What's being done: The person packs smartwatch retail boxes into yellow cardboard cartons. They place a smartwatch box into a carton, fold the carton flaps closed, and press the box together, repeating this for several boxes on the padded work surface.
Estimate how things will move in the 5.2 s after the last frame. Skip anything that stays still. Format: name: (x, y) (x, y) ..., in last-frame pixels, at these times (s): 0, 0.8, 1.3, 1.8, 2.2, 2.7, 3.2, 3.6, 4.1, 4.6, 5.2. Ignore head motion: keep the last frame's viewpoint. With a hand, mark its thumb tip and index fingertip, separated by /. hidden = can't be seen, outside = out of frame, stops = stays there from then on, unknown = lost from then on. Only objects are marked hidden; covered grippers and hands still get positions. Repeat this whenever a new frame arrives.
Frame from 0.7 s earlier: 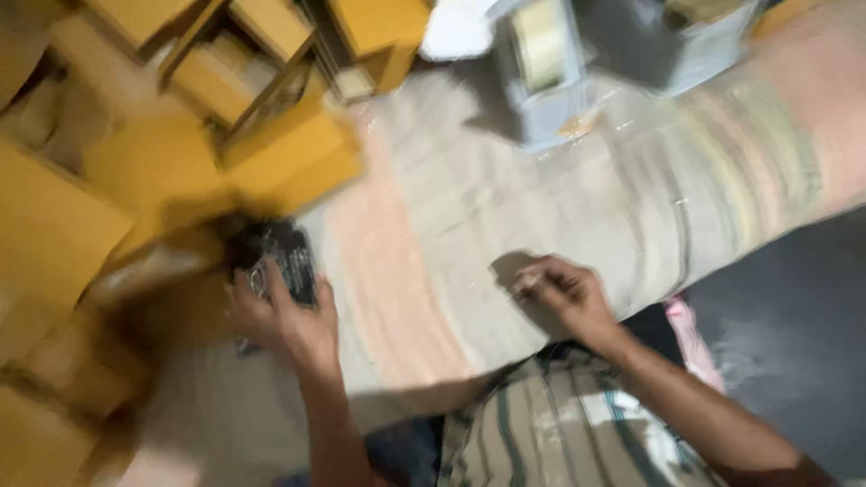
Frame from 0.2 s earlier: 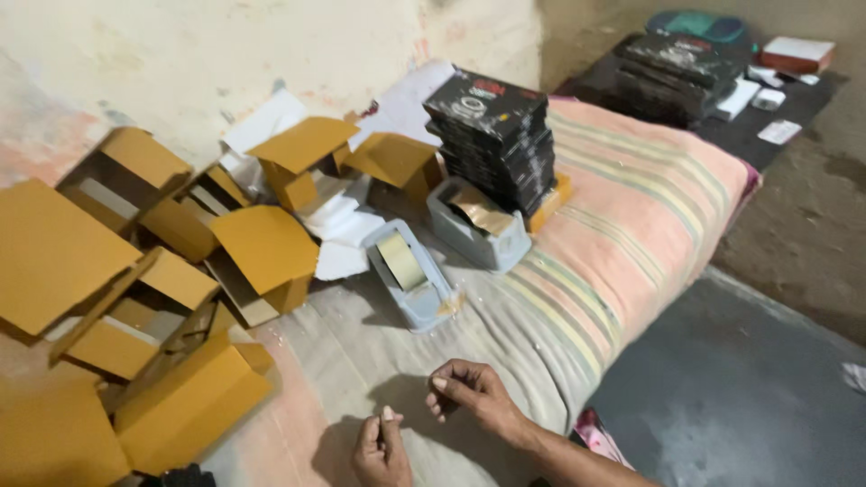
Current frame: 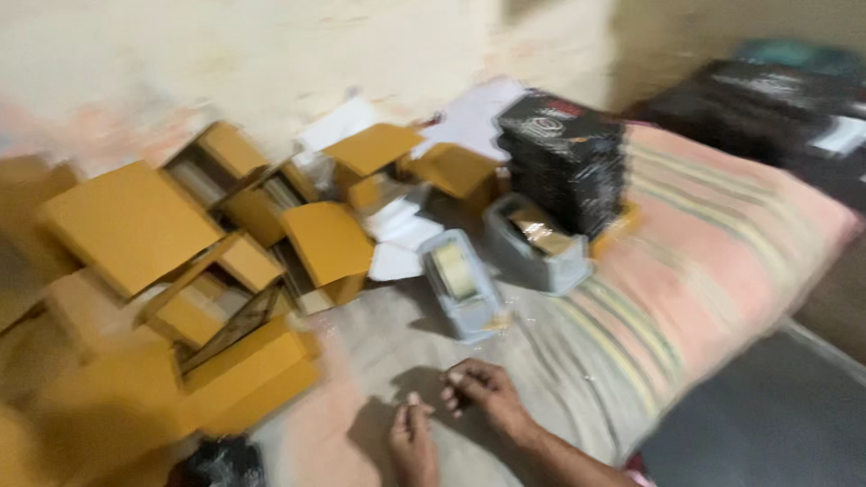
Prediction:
yellow cardboard carton: (371, 162) (371, 162) (371, 162) (357, 156) (383, 324) (408, 401) (401, 411) (401, 411) (402, 411) (400, 403) (400, 384)
left hand: (413, 388)/(430, 404) (381, 327)/(394, 343) (381, 331)/(390, 344) (383, 329)/(390, 338) (331, 332)/(358, 323) (336, 457)/(364, 440) (334, 451)/(361, 432) (336, 452)/(362, 428) (338, 454)/(364, 430) (329, 456)/(356, 427) (431, 451)/(361, 418)
right hand: (459, 375)/(449, 379) (437, 375)/(432, 386) (401, 276)/(402, 265) (354, 164)/(351, 150) (377, 255)/(365, 239) (432, 357)/(419, 340) (425, 367)/(413, 350) (424, 367)/(414, 349) (426, 367)/(416, 349) (424, 361)/(412, 344) (454, 385)/(434, 374)

